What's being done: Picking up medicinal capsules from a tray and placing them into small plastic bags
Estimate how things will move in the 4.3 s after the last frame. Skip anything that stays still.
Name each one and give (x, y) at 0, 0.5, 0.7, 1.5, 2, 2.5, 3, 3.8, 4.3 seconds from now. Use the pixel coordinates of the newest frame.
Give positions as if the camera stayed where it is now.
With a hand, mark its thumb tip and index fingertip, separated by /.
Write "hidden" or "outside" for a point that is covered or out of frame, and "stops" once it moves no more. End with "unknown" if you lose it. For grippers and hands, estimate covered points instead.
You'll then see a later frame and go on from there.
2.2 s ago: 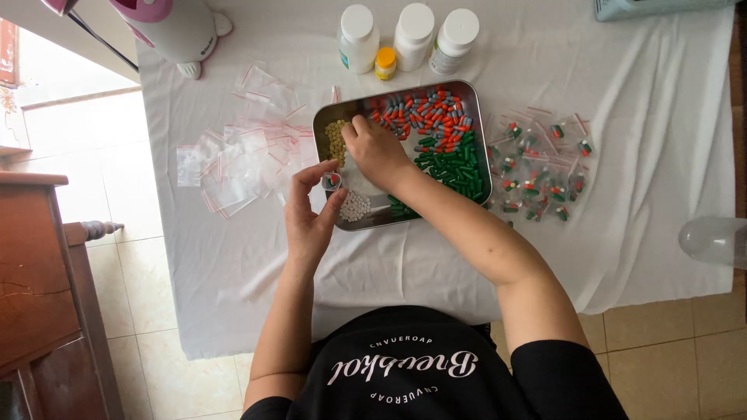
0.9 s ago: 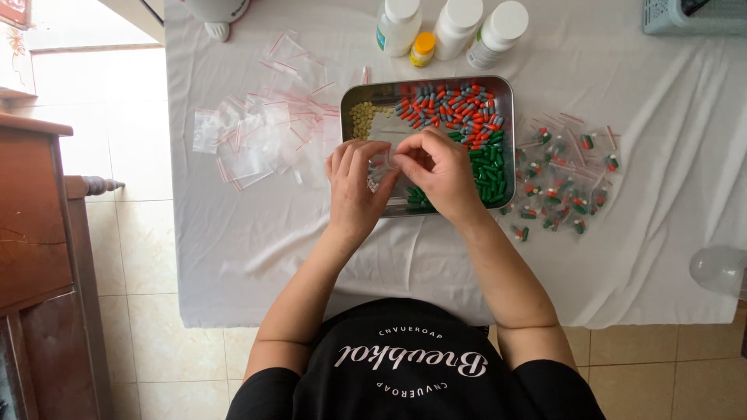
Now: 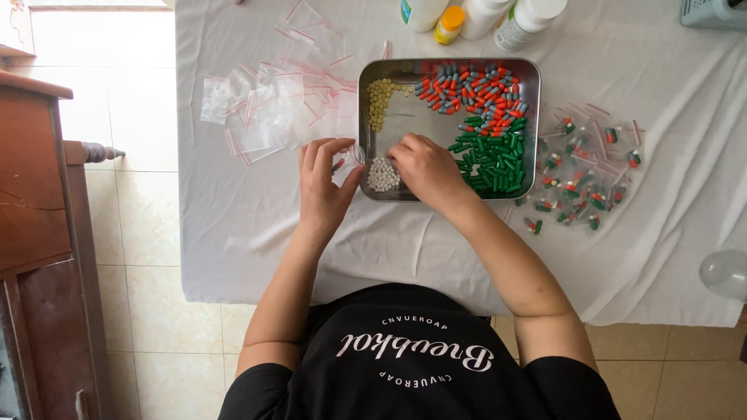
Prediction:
small clear zip bag: (348, 160) (360, 164) (371, 166) (417, 169) (423, 173) (420, 173) (420, 191) stops
left hand: (366, 167)/(352, 143) (376, 172)/(365, 148) (389, 171)/(378, 147) (407, 189)/(409, 154) (423, 189)/(426, 165) (423, 185)/(420, 170) (428, 178)/(427, 169) (427, 188)/(424, 184) (424, 184)/(421, 180)
right hand: (397, 161)/(394, 158) (398, 151)/(397, 147) (390, 160)/(390, 156) (438, 158)/(446, 132) (441, 168)/(448, 133) (434, 167)/(442, 137) (428, 184)/(429, 152) (433, 188)/(430, 150) (425, 183)/(424, 176)

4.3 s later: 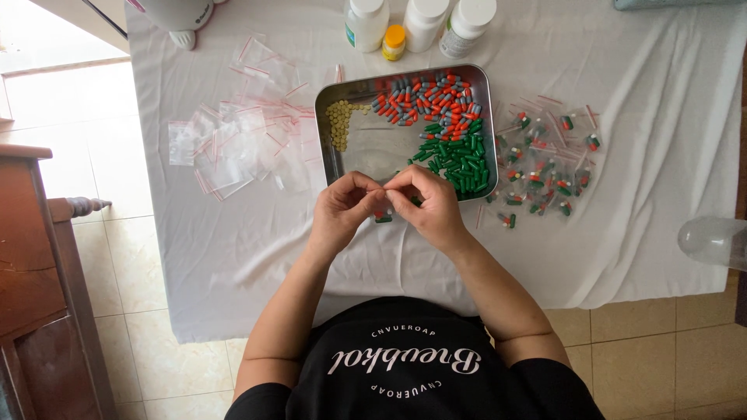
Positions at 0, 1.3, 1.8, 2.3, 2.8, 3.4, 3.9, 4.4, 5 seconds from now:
small clear zip bag: (383, 207) (424, 187) (575, 159) hidden hidden hidden hidden hidden hidden
small clear zip bag: hidden hidden hidden hidden (290, 181) (358, 206) (381, 191) (372, 189) (372, 189)
left hand: (387, 195)/(384, 192) (339, 186)/(332, 184) (241, 188)/(237, 182) (297, 182)/(281, 175) (301, 173)/(293, 178) (359, 212)/(355, 205) (389, 197)/(383, 192) (378, 190)/(376, 183) (377, 189)/(375, 185)
right hand: (387, 193)/(385, 187) (448, 179)/(447, 179) (576, 144)/(583, 133) (473, 167)/(470, 158) (441, 182)/(436, 174) (372, 221)/(371, 191) (386, 184)/(384, 184) (375, 196)/(374, 175) (379, 196)/(372, 176)

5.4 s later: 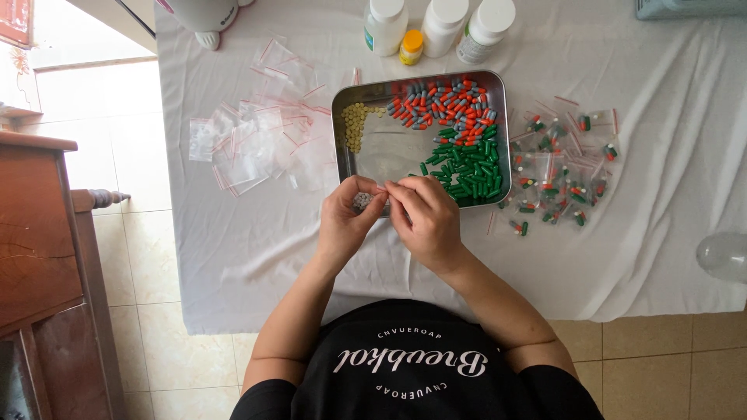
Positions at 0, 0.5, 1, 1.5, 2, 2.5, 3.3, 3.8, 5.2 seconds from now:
small clear zip bag: (384, 192) (384, 191) (382, 191) (384, 192) (390, 190) (397, 195) (413, 195) (382, 179) (386, 171)
left hand: (385, 198)/(381, 193) (385, 195)/(384, 191) (383, 196)/(382, 192) (384, 199)/(380, 196) (389, 191)/(390, 182) (397, 201)/(405, 178) (410, 202)/(411, 195) (391, 187)/(387, 165) (400, 180)/(391, 156)
right hand: (394, 191)/(388, 184) (393, 191)/(387, 186) (391, 192)/(386, 183) (395, 188)/(389, 186) (396, 183)/(396, 179) (394, 197)/(397, 193) (401, 201)/(415, 204) (468, 161)/(467, 152) (423, 141)/(420, 139)

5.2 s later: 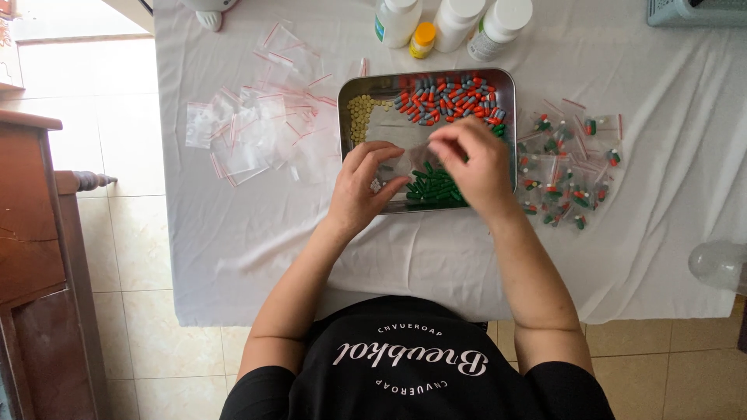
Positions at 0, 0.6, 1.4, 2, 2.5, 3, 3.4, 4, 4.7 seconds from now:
small clear zip bag: (394, 167) (378, 166) (344, 161) (347, 165) (354, 167) (320, 173) (311, 183) (320, 182) (361, 185)
left hand: (408, 177)/(400, 152) (391, 170)/(383, 147) (361, 169)/(344, 143) (364, 171)/(347, 145) (370, 171)/(358, 146) (337, 175)/(319, 151) (328, 187)/(309, 164) (338, 186)/(320, 162) (376, 188)/(359, 166)
right hand: (434, 138)/(431, 136) (430, 128)/(432, 121) (407, 131)/(406, 124) (385, 111)/(392, 109) (368, 155)/(369, 152) (381, 174)/(377, 170) (366, 173)/(365, 170) (369, 168)/(370, 164) (377, 182)/(378, 173)

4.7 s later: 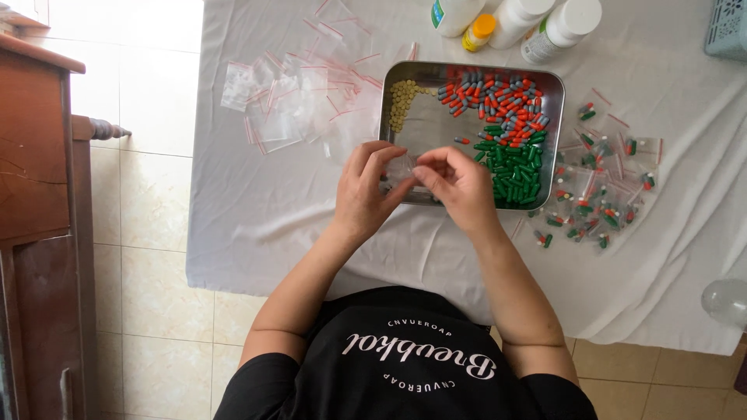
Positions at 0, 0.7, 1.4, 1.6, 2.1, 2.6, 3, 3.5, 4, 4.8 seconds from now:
small clear zip bag: (400, 170) (428, 184) (433, 203) (441, 200) (439, 199) (440, 201) (438, 200) (439, 200) (524, 190) hidden
left hand: (415, 176)/(403, 150) (429, 187)/(432, 173) (439, 186)/(437, 183) (446, 181)/(445, 177) (440, 185)/(436, 179) (439, 186)/(435, 183) (435, 188)/(430, 183) (439, 191)/(428, 186) (347, 152)/(341, 151) (263, 144)/(253, 127)
right hand: (417, 169)/(418, 161) (445, 175)/(445, 180) (443, 183)/(444, 188) (449, 179)/(448, 182) (446, 179)/(445, 180) (446, 180)/(447, 186) (445, 185)/(447, 189) (443, 186)/(447, 189) (551, 178)/(552, 178) (652, 190)/(667, 176)

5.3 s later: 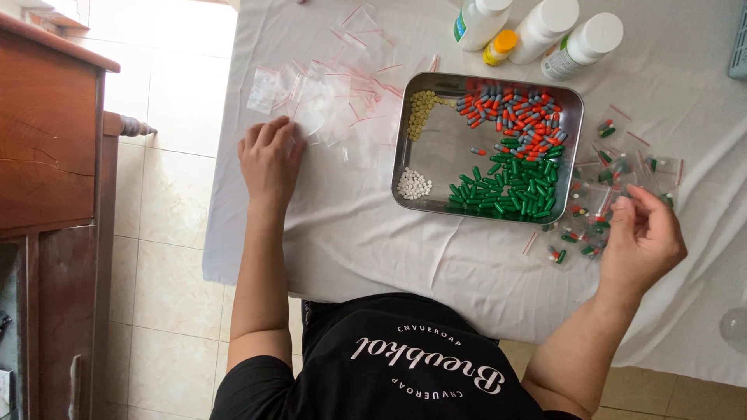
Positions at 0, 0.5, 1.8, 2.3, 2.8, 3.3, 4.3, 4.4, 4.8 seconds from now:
small clear zip bag: (289, 136) (370, 188) (445, 169) (447, 169) (443, 167) (439, 187) (449, 199) (452, 200) (456, 201)
left hand: (297, 138)/(295, 130) (377, 175)/(380, 172) (445, 192)/(445, 182) (443, 190)/(443, 181) (441, 186)/(441, 180) (431, 187)/(427, 187) (442, 206)/(459, 186) (444, 207)/(460, 189) (452, 212)/(464, 194)
right hand: (625, 202)/(633, 189) (482, 209)/(483, 193) (449, 195)/(453, 183) (451, 193)/(452, 182) (446, 187)/(450, 179) (454, 180)/(453, 178) (438, 194)/(438, 194) (435, 200)/(439, 199) (435, 200)/(440, 201)

